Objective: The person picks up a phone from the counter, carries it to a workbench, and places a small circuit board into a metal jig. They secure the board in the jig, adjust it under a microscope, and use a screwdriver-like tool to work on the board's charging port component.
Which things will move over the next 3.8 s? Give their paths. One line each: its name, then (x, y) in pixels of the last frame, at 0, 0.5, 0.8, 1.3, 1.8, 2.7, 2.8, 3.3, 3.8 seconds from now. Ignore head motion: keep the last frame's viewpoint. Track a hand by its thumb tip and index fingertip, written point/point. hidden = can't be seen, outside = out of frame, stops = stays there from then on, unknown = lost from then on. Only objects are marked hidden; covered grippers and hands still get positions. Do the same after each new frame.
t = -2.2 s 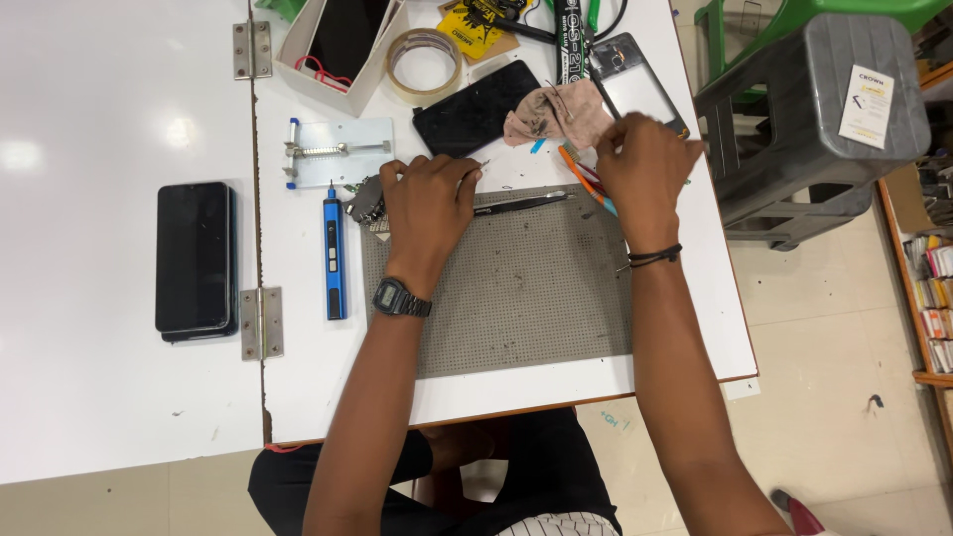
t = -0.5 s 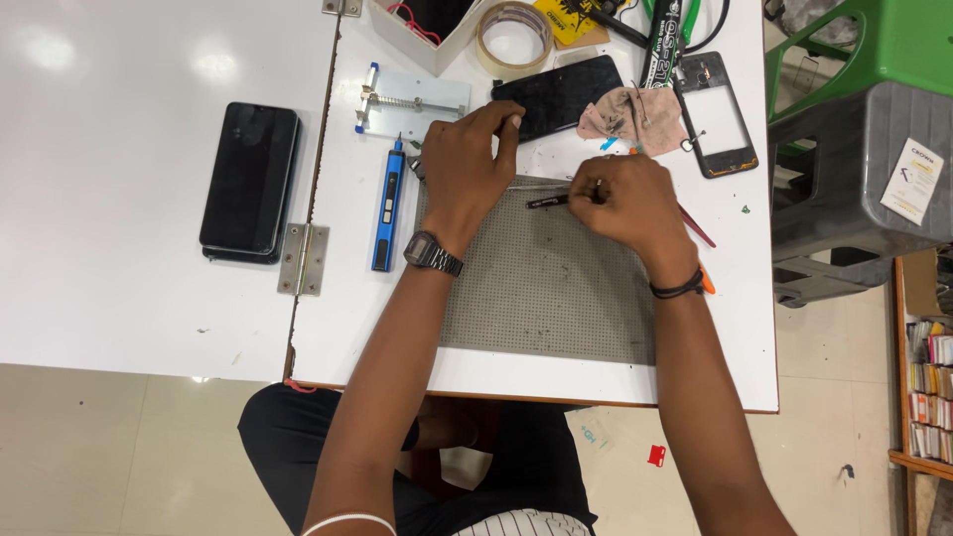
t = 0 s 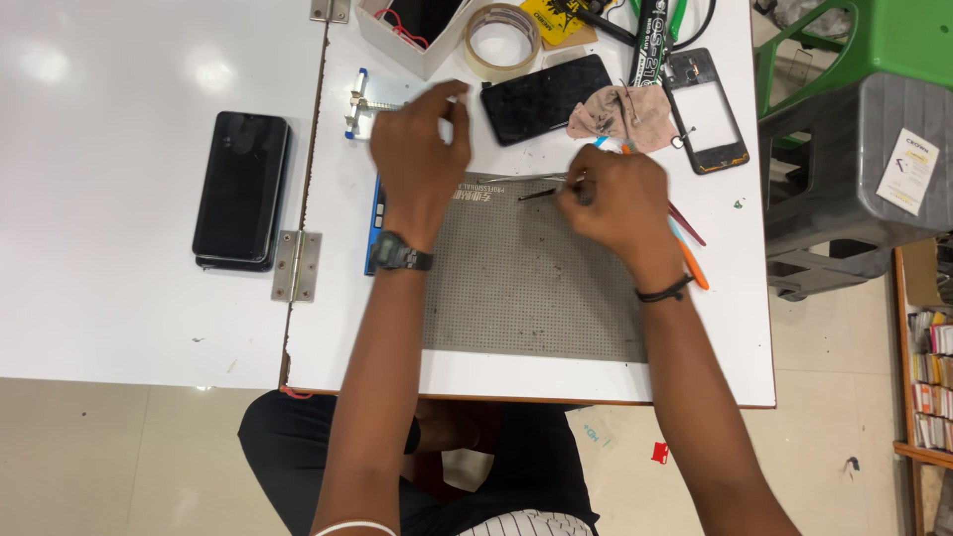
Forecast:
metal PCB holder jig: (384, 101) (384, 101) (384, 101) (384, 101) (384, 101) (384, 101) (410, 112) (403, 108) (368, 96)
blue electric screwdriver: (374, 231) (374, 231) (380, 213) (377, 194) (534, 206) (631, 207) (631, 213) stops
black tweezers: (554, 191) (524, 186) (524, 186) (525, 179) (572, 180) stops
left hand: (458, 99)/(463, 90) (374, 130)/(352, 133) (393, 170)/(372, 165) (392, 152)/(371, 157) (537, 175)/(518, 163) (355, 104)/(338, 97) (355, 103)/(338, 97) (350, 107)/(335, 114) (306, 82)/(297, 94)
right hand: (563, 196)/(573, 182) (533, 189)/(529, 175) (532, 187)/(529, 175) (522, 186)/(523, 170) (556, 152)/(530, 169) (601, 161)/(616, 149) (595, 170)/(613, 152) (597, 181)/(623, 157) (598, 172)/(622, 154)

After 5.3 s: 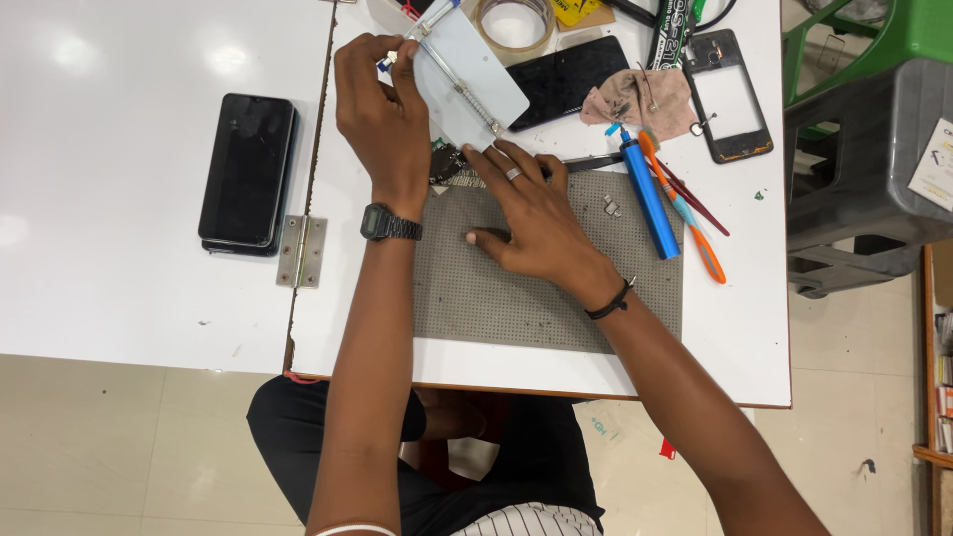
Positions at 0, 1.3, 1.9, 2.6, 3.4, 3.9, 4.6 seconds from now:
metal PCB holder jig: (463, 77) (426, 74) (530, 97) (569, 135) (545, 253) stops
left hand: (406, 45)/(392, 42) (348, 27)/(349, 32) (468, 62)/(451, 61) (525, 81)/(512, 69) (512, 212)/(497, 217) (492, 237)/(490, 216) (520, 225)/(495, 208)
right hand: (470, 247)/(470, 148) (479, 241)/(482, 150) (582, 137)/(565, 133) (645, 110)/(625, 118) (571, 237)/(559, 226) (568, 247)/(579, 231) (568, 251)/(577, 220)

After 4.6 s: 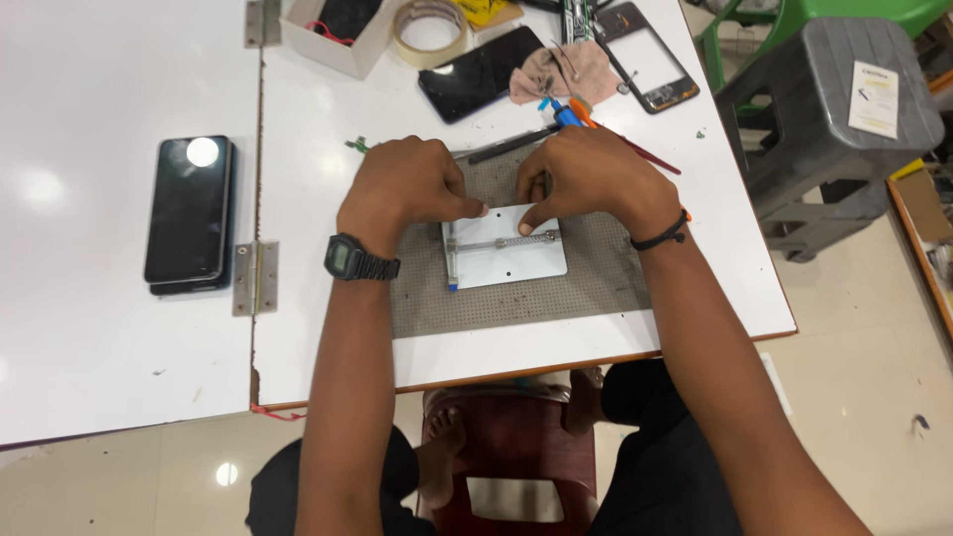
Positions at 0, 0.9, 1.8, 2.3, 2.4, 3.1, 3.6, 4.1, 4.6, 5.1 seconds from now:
left hand: (477, 220)/(449, 210) (508, 179)/(505, 162) (473, 249)/(468, 229) (473, 251)/(470, 227) (473, 250)/(470, 229) (470, 246)/(470, 227) (489, 248)/(498, 233) (497, 214)/(507, 216) (451, 229)/(447, 226) (443, 250)/(441, 244)
right hand: (531, 236)/(533, 205) (534, 144)/(527, 136) (510, 257)/(567, 229) (514, 249)/(553, 226) (515, 248)/(551, 227) (512, 224)/(550, 219) (549, 226)/(552, 215) (554, 225)/(557, 223) (530, 240)/(513, 234) (516, 241)/(505, 237)

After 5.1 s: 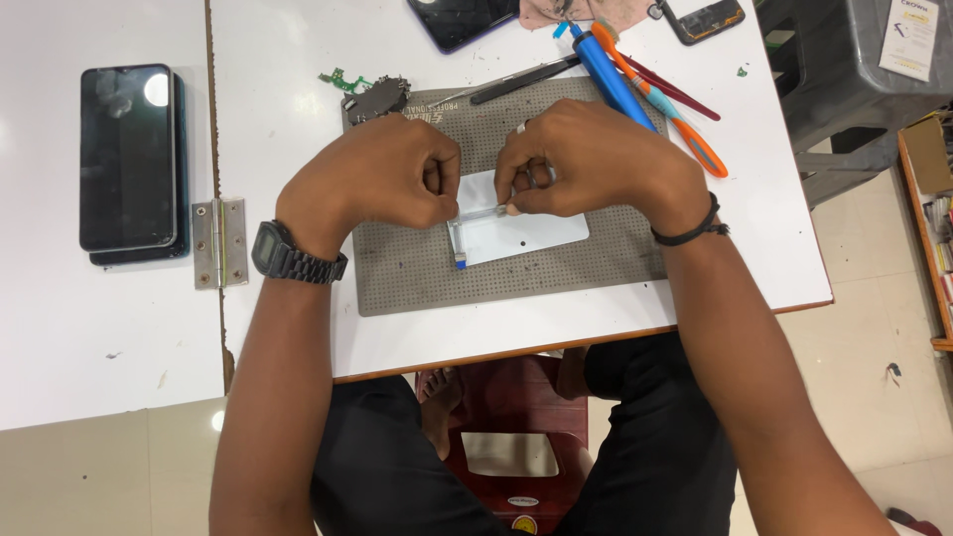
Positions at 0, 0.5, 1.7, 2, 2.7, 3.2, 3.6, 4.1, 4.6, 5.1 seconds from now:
left hand: (438, 212)/(435, 205) (433, 204)/(439, 203) (455, 273)/(431, 211) (448, 260)/(428, 211) (443, 238)/(437, 208) stops
right hand: (521, 203)/(509, 197) (484, 213)/(489, 196) (483, 223)/(484, 209) (489, 230)/(494, 208) (479, 228)/(478, 212) (488, 220)/(493, 209) (494, 228)/(486, 207) (490, 230)/(479, 212) (492, 225)/(485, 209) (512, 221)/(504, 203)

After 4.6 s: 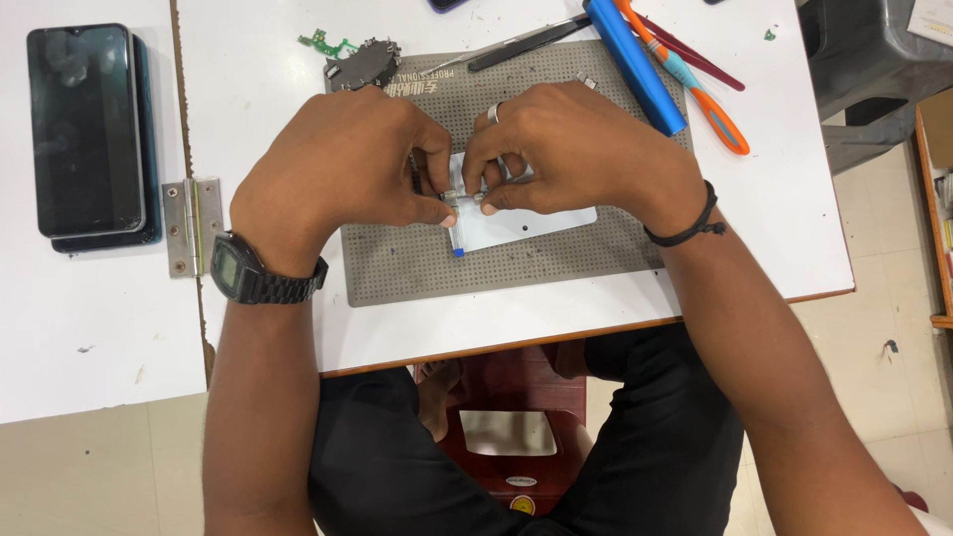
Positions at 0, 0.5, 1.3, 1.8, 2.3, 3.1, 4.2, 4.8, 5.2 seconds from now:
small green circuit board: (326, 43) (326, 43) (326, 43) (325, 45) (375, 96) (478, 199) (481, 200) stops
left hand: (440, 219)/(428, 192) (441, 217)/(430, 190) (301, 57)/(317, 20) (295, 58)/(282, 50) (308, 24)/(303, 46) (446, 191)/(455, 178) (455, 193)/(466, 180) (469, 192)/(470, 182) (468, 187)/(471, 181)
right hand: (494, 204)/(487, 187) (516, 200)/(507, 181) (533, 113)/(524, 107) (528, 108)/(521, 99) (514, 96)/(523, 88) (500, 191)/(488, 181) (546, 189)/(534, 174) stops

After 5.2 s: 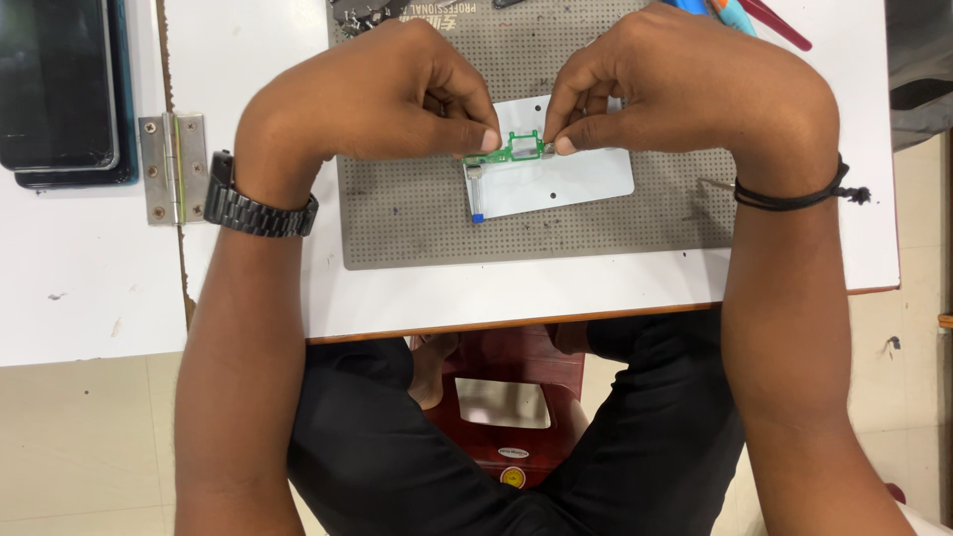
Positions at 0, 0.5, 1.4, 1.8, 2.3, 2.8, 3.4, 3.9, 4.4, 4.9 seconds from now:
left hand: (484, 139)/(487, 133) (491, 142)/(491, 135) (491, 140)/(490, 131) (494, 141)/(491, 134) (494, 140)/(488, 134) (494, 147)/(485, 139) (465, 188)/(464, 144) (465, 191)/(462, 145) (486, 181)/(468, 145) (489, 188)/(475, 144)
right hand: (566, 145)/(556, 130) (567, 143)/(558, 130) (570, 142)/(560, 131) (571, 143)/(559, 133) (563, 136)/(551, 119) (533, 149)/(543, 138) (540, 148)/(543, 138) (545, 151)/(552, 137) (555, 151)/(561, 138) (561, 154)/(567, 141)

